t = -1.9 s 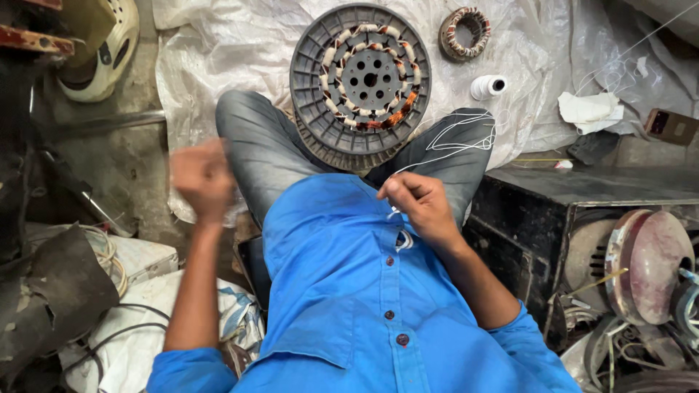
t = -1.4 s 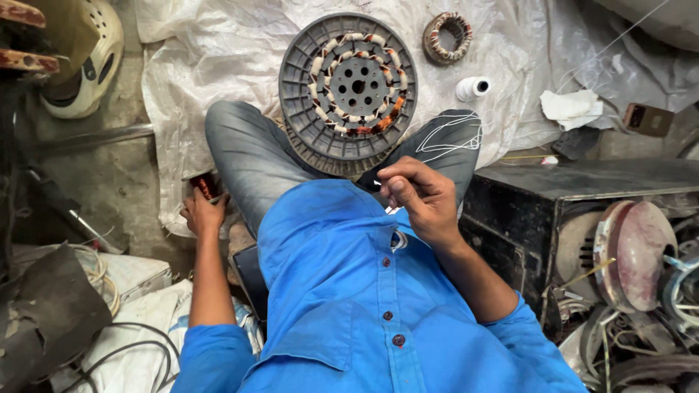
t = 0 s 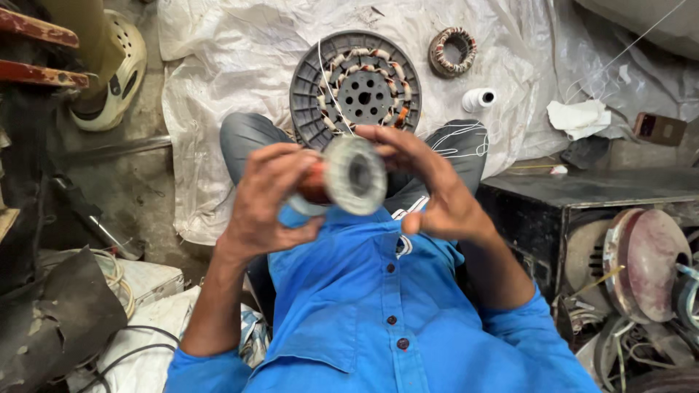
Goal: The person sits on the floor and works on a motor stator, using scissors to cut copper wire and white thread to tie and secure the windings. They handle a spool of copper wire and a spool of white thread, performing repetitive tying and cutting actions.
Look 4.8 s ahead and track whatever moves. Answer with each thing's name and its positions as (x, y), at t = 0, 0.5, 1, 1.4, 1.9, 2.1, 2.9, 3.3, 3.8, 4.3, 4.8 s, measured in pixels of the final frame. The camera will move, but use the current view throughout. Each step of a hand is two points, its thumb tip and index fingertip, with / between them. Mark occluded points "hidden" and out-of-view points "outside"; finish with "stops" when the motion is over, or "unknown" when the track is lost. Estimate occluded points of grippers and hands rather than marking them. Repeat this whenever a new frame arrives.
spool of copper wire: (333, 178) (374, 206) (369, 228) (365, 226) (356, 219) (357, 227) (355, 202) (371, 200) (377, 191) (378, 191) (385, 194)
left hand: (317, 210)/(307, 159) (359, 243)/(339, 155) (355, 251)/(355, 171) (343, 234)/(356, 169) (329, 211)/(355, 170) (335, 223)/(359, 177) (351, 204)/(338, 154) (341, 205)/(334, 157) (352, 202)/(330, 167) (362, 201)/(358, 189) (350, 202)/(340, 197)
right hand: (392, 221)/(377, 134) (387, 255)/(397, 192) (392, 229)/(375, 199) (384, 216)/(384, 205) (407, 211)/(403, 206) (397, 224)/(391, 211) (363, 230)/(363, 175) (382, 217)/(378, 166) (398, 200)/(381, 167) (396, 199)/(382, 166) (407, 200)/(386, 162)

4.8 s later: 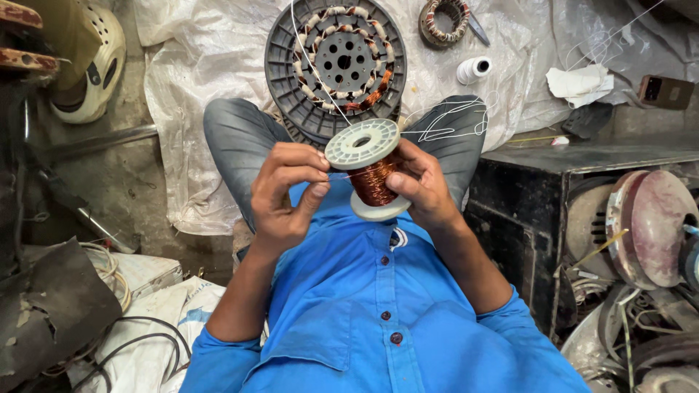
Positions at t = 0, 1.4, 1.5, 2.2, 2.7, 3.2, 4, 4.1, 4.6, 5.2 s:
spool of copper wire: (371, 174) (394, 172) (397, 172) (530, 104) (583, 88) (603, 88) (354, 161) (350, 144) (329, 35) (351, 37)
length of copper wire: (341, 178) (337, 173) (328, 169) (335, 141) (348, 144) (353, 143) (391, 148) (396, 149) (421, 152) (441, 182)
left hand: (332, 182)/(320, 177) (310, 178)/(294, 169) (293, 170)/(273, 165) (193, 156)/(175, 152) (184, 164)/(174, 167) (175, 170)/(172, 171) (384, 183)/(364, 107) (372, 163)/(350, 97) (356, 74)/(323, 17) (417, 207)/(426, 178)
right hand: (394, 179)/(373, 140) (422, 171)/(394, 119) (425, 173)/(404, 113) (544, 129)/(545, 70) (606, 116)/(595, 77) (627, 120)/(607, 80) (379, 180)/(389, 103) (370, 173)/(358, 118) (440, 153)/(427, 145) (415, 185)/(420, 172)

